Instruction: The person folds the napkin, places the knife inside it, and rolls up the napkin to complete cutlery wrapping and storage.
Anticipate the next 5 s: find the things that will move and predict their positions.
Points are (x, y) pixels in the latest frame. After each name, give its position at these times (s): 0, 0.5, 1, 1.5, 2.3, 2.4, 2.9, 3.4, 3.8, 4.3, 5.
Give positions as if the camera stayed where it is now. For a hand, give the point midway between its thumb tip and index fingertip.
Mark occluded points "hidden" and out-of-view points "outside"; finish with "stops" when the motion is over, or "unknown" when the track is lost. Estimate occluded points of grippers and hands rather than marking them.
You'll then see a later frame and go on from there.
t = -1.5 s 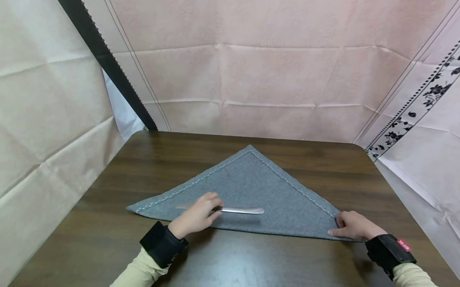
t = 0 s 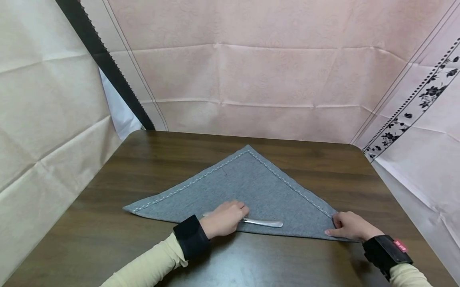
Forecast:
silver table knife: (244, 220) (244, 221) (241, 219) (239, 219) (210, 218) stops
left hand: (240, 218) (208, 206) (145, 204) (133, 208) (178, 192) (182, 192) (190, 191) (183, 202) (181, 205) (188, 211) (199, 216)
right hand: (331, 232) (330, 232) (272, 223) (255, 225) (196, 200) (190, 198) (185, 201) (199, 200) (210, 196) (235, 197) (260, 203)

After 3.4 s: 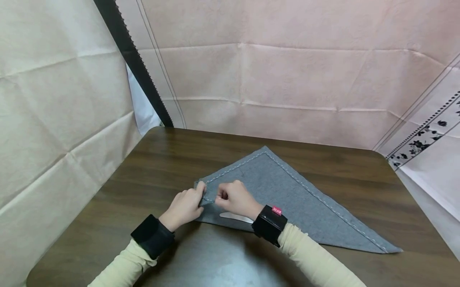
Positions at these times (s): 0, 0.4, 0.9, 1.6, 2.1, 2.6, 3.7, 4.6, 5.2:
gray cloth napkin with white stitching: (264, 199) (265, 198) (269, 198) stops
left hand: (202, 200) (200, 203) (206, 209) (216, 215) (224, 217) (225, 221) (244, 184) (243, 226) (297, 239)
right hand: (219, 199) (230, 196) (255, 199) (281, 206) (295, 217) (300, 230) (302, 235) (302, 235) (309, 237)

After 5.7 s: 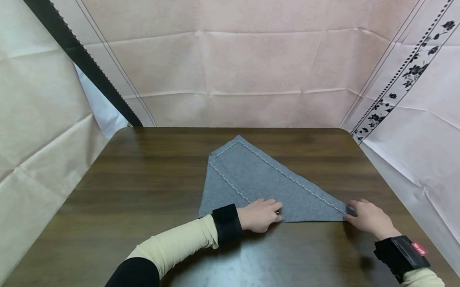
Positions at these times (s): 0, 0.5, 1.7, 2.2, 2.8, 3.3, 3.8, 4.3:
left hand: (277, 221) (277, 221) (304, 198) (288, 187) (253, 172) (218, 172) (198, 201) (203, 211)
right hand: (345, 212) (350, 216) (305, 193) (303, 204) (288, 207) (267, 212) (268, 218) (272, 220)

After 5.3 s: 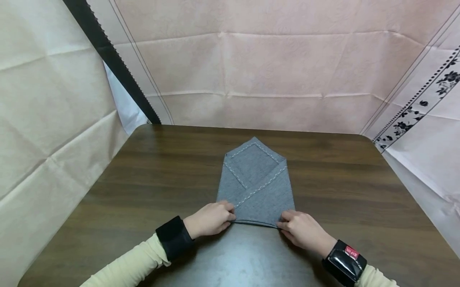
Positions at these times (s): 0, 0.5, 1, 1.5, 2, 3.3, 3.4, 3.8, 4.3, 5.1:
gray cloth napkin with white stitching: (255, 186) (255, 185) (255, 184) (255, 183) (255, 181) (255, 178) stops
left hand: (230, 223) (227, 218) (229, 212) (229, 213) (228, 209) (227, 190) (229, 190) (230, 198) (246, 209) (231, 198)
right hand: (277, 229) (278, 225) (276, 223) (278, 216) (277, 215) (286, 195) (287, 198) (288, 200) (288, 197) (281, 201)

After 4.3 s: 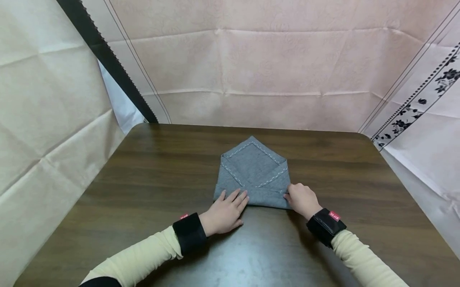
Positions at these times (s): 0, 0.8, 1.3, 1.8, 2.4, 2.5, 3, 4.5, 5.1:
gray cloth napkin with white stitching: (254, 177) (253, 176) (254, 175) (254, 184) (257, 186) (258, 186) (258, 184) (257, 189) (256, 197)
left hand: (244, 209) (229, 198) (226, 200) (224, 206) (223, 189) (223, 187) (224, 192) (221, 203) (222, 202)
right hand: (287, 196) (279, 200) (280, 197) (286, 206) (294, 196) (295, 195) (292, 195) (292, 210) (296, 208)

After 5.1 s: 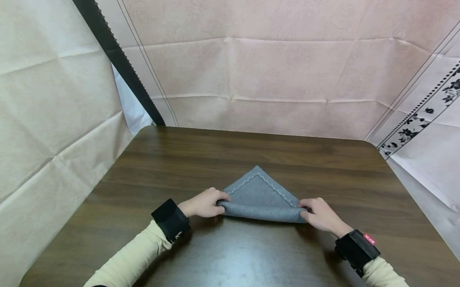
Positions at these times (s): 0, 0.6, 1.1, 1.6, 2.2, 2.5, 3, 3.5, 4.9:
gray cloth napkin with white stitching: (260, 201) (260, 197) (260, 195) (260, 195) (259, 201) (260, 201) (259, 201) (260, 200) (257, 178)
left hand: (226, 205) (223, 190) (226, 190) (228, 199) (225, 202) (225, 199) (223, 189) (232, 194) (238, 181)
right hand: (299, 213) (298, 196) (295, 194) (290, 205) (293, 209) (295, 206) (295, 198) (294, 197) (272, 183)

